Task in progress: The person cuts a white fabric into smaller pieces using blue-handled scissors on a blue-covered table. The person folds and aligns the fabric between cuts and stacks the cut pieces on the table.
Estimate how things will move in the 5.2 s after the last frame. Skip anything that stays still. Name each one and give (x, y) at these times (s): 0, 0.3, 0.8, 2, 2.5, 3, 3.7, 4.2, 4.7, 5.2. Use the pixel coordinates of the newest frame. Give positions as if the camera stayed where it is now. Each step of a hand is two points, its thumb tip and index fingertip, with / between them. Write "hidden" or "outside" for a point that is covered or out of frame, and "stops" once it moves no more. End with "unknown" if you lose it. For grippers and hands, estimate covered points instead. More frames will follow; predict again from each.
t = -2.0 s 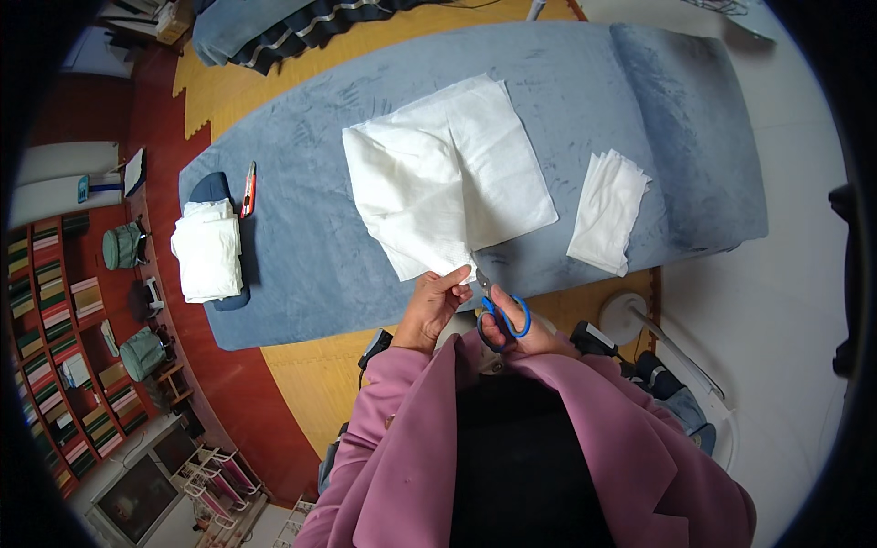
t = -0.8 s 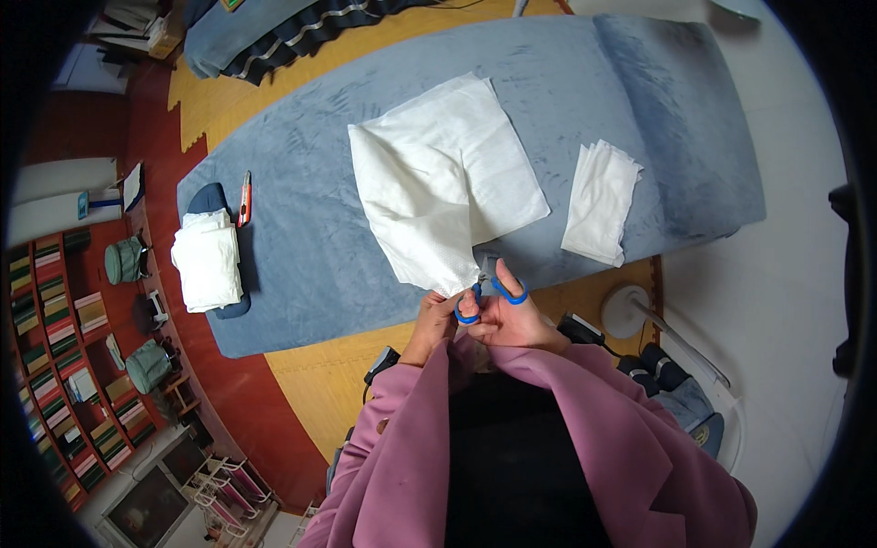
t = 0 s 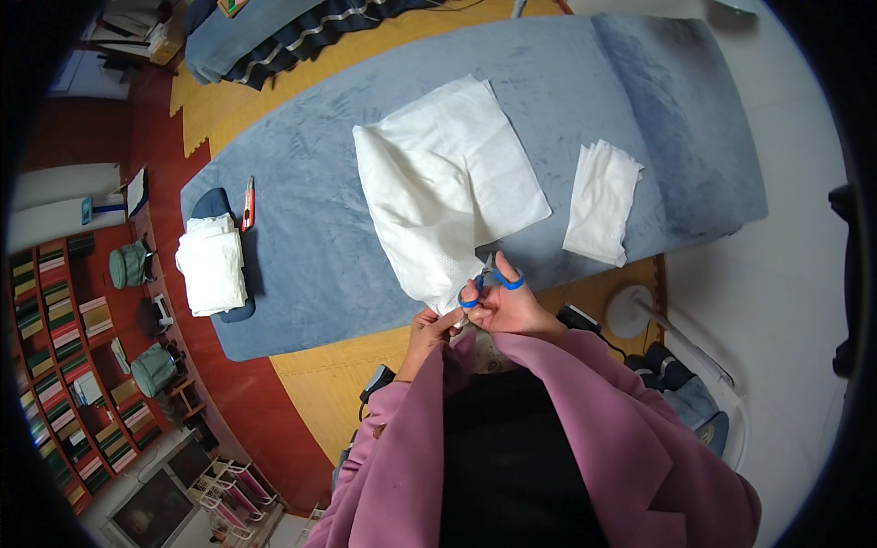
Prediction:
blue-handled scissors: (488, 273) (492, 267) (482, 263) (489, 276) (492, 278) (501, 286) (509, 271) (497, 273) (500, 284) (505, 280)
left hand: (462, 311)/(460, 306) (457, 321)/(457, 314) (448, 324)/(439, 325) (473, 281)/(474, 276) (478, 294)/(483, 277) (482, 295)/(485, 286) (474, 323)/(474, 315) (477, 309)/(464, 285) (482, 299)/(484, 287) (479, 298)/(480, 291)
right hand: (504, 245)/(483, 277) (502, 245)/(480, 271) (485, 245)/(473, 271) (501, 254)/(479, 303) (496, 256)/(483, 308) (510, 256)/(488, 296) (516, 247)/(498, 277) (501, 256)/(490, 293) (509, 264)/(491, 306) (511, 260)/(495, 297)

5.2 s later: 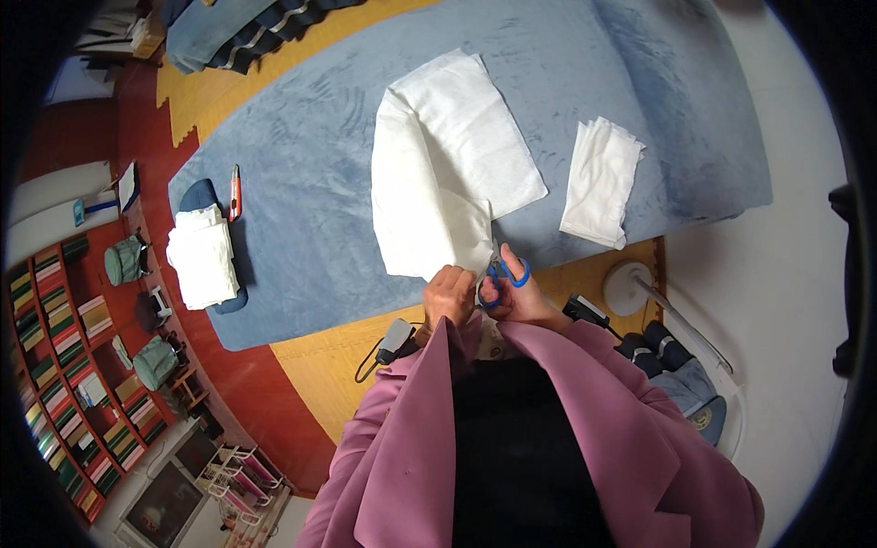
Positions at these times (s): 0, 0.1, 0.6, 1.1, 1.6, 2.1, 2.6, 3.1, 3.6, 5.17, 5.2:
blue-handled scissors: (497, 264) (496, 262) (501, 258) (565, 237) (474, 264) (477, 191) (515, 279) (514, 279) (513, 261) stops
large white fabric sheet: (448, 169) (447, 166) (449, 166) (442, 182) (434, 176) (430, 166) (437, 162) (442, 162) stops
left hand: (471, 282)/(472, 276) (468, 282)/(471, 277) (456, 287)/(461, 283) (389, 307)/(385, 302) (386, 303)/(384, 305) (434, 274)/(408, 261) (469, 248)/(459, 245) (470, 254)/(464, 250) (477, 266)/(474, 262) (466, 274)/(450, 256) (477, 266)/(461, 246)
right hand: (504, 243)/(487, 282) (503, 240)/(483, 280) (515, 233)/(488, 261) (573, 212)/(555, 230) (464, 261)/(451, 265) (449, 217)/(458, 210) (516, 270)/(505, 314) (526, 264)/(500, 307) (529, 240)/(496, 285) (499, 255)/(498, 290) (497, 256)/(497, 291)

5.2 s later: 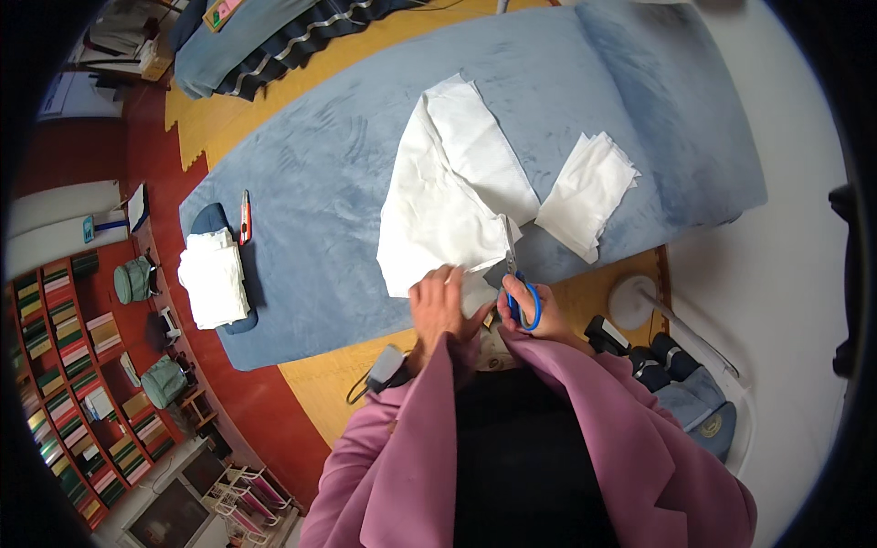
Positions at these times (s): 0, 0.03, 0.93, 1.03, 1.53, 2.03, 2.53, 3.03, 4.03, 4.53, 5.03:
blue-handled scissors: (515, 277) (515, 276) (514, 298) (516, 293) (519, 292) (523, 297) (524, 283) (597, 215) (495, 253) (591, 180) (637, 165)
large white fabric sheet: (451, 192) (450, 192) (445, 197) (445, 195) (449, 193) (450, 193) (451, 193) (445, 193) (437, 195) (429, 207) (456, 186)
left hand: (474, 296)/(458, 278) (485, 288)/(468, 269) (474, 289)/(472, 288) (470, 283)/(467, 282) (484, 287)/(489, 273) (486, 279)/(491, 264) (500, 290)/(507, 275) (468, 321)/(470, 301) (388, 275)/(403, 274) (253, 282)/(259, 285) (460, 272)/(442, 237)
right hand: (505, 276)/(505, 310) (503, 277)/(504, 311) (518, 283)/(519, 328) (524, 282)/(519, 332) (525, 281)/(508, 325) (525, 284)/(515, 324) (528, 270)/(516, 312) (602, 203)/(589, 231) (467, 268)/(474, 258) (561, 218)/(559, 209) (607, 218)/(593, 184)

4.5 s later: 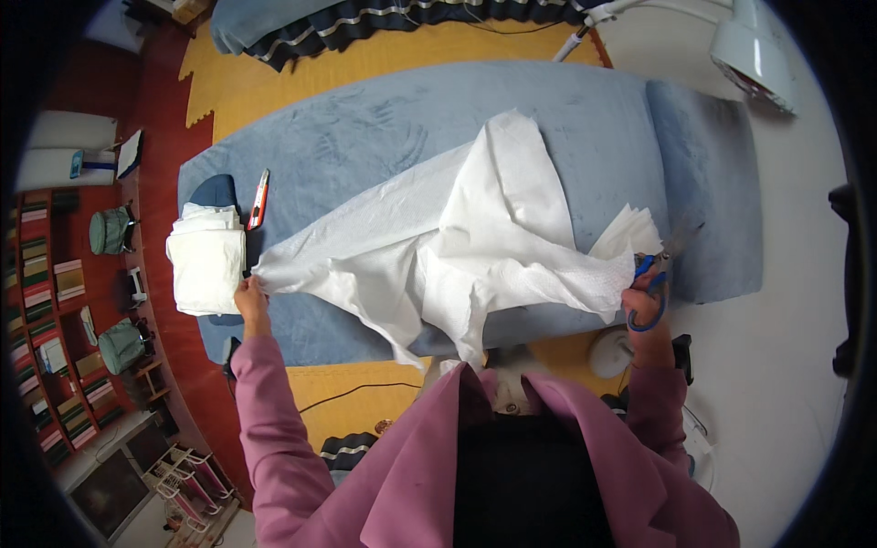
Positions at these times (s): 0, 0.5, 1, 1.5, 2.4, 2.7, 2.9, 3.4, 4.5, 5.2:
blue-handled scissors: (655, 266) (708, 273) (787, 158) (757, 268) (659, 315) (777, 191) (737, 221) (668, 325) (557, 165) (561, 249)
large white fabric sheet: (486, 247) (534, 239) (536, 177) (522, 298) (499, 289) (523, 234) (529, 281) (484, 273) (445, 216) (447, 217)
long white fabric piece: (363, 260) (381, 272) stops
left hand: (252, 273)/(258, 278) (509, 319)/(499, 282) (370, 134)/(387, 86) (339, 445)/(336, 447) (412, 422)/(411, 417) (237, 338)/(217, 333) (310, 416)/(304, 414) (409, 441)/(410, 436) (357, 186)/(342, 180) (402, 309)/(396, 318)
right hand: (621, 293)/(621, 284) (671, 309)/(668, 277) (782, 146)/(777, 129) (730, 272)/(730, 245) (634, 331)/(632, 325) (725, 179)/(719, 175) (698, 224)/(703, 211) (639, 342)/(643, 332) (535, 162)/(546, 167) (543, 260)/(549, 253)

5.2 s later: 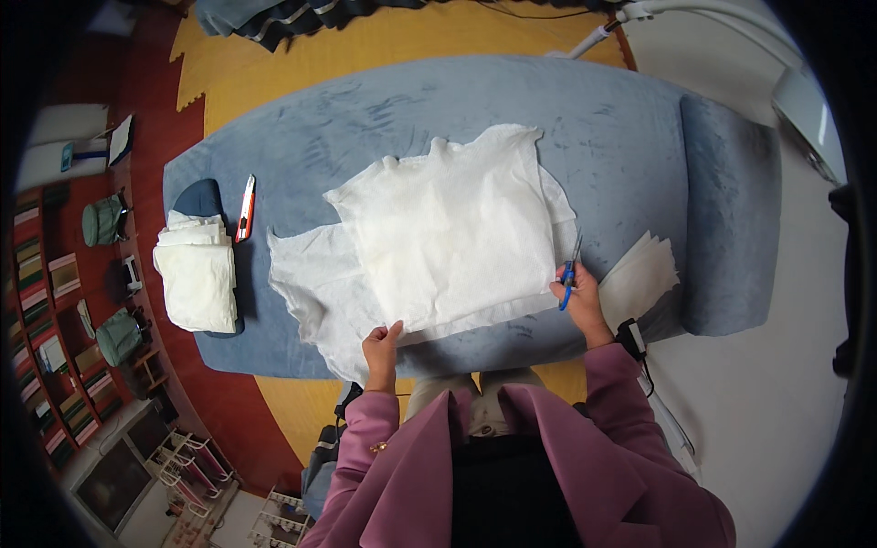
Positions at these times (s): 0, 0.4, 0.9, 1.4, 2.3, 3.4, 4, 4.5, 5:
blue-handled scissors: (570, 274) (576, 305) (557, 312) (533, 378) (572, 335) (548, 395) (550, 392) (550, 375) (552, 381)
large white fabric sheet: (449, 230) (455, 255) (446, 255) (438, 324) (511, 220) (531, 252) (532, 252) (538, 260) (534, 271)
left hand: (399, 323)/(394, 331) (356, 328)/(356, 335) (326, 299)/(327, 304) (258, 1)/outside (528, 291)/(537, 298) (550, 336)/(539, 339) (548, 332)/(538, 334) (551, 344)/(536, 364) (537, 356)/(527, 366)
right hand: (550, 285)/(558, 277) (568, 312)/(575, 303) (543, 319)/(549, 316) (524, 413)/(513, 410) (564, 332)/(554, 337) (554, 399)/(518, 403) (558, 394)/(520, 400) (563, 370)/(527, 373) (566, 373)/(536, 385)

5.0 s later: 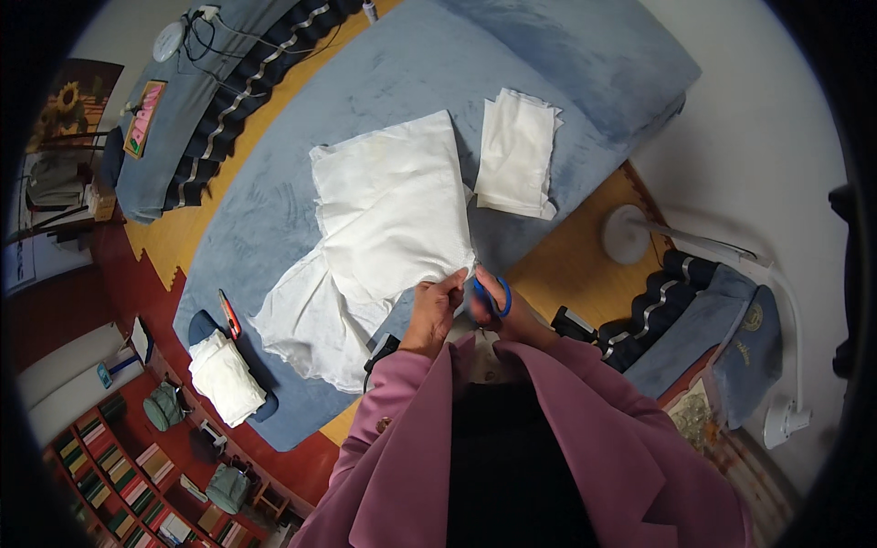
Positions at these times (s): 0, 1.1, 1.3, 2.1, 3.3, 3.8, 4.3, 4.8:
blue-handled scissors: (480, 281) (481, 226) (482, 230) (471, 244) (497, 236) (511, 223) (478, 256) (523, 231)
large white fabric sheet: (393, 208) (404, 226) (405, 234) (405, 238) (432, 251) (436, 272) (425, 218) (463, 203)
left hand: (462, 271)/(459, 285) (448, 330)/(446, 329) (446, 342)/(449, 338) (422, 321)/(380, 294) (468, 317)/(464, 288) (467, 350)/(460, 326) (463, 277)/(425, 243) (493, 193)/(459, 185)
right hand: (482, 264)/(471, 295) (479, 205)/(471, 245) (479, 203)/(470, 240) (453, 252)/(455, 257) (491, 214)/(491, 251) (503, 198)/(504, 229) (457, 248)/(465, 279) (508, 225)/(511, 254)

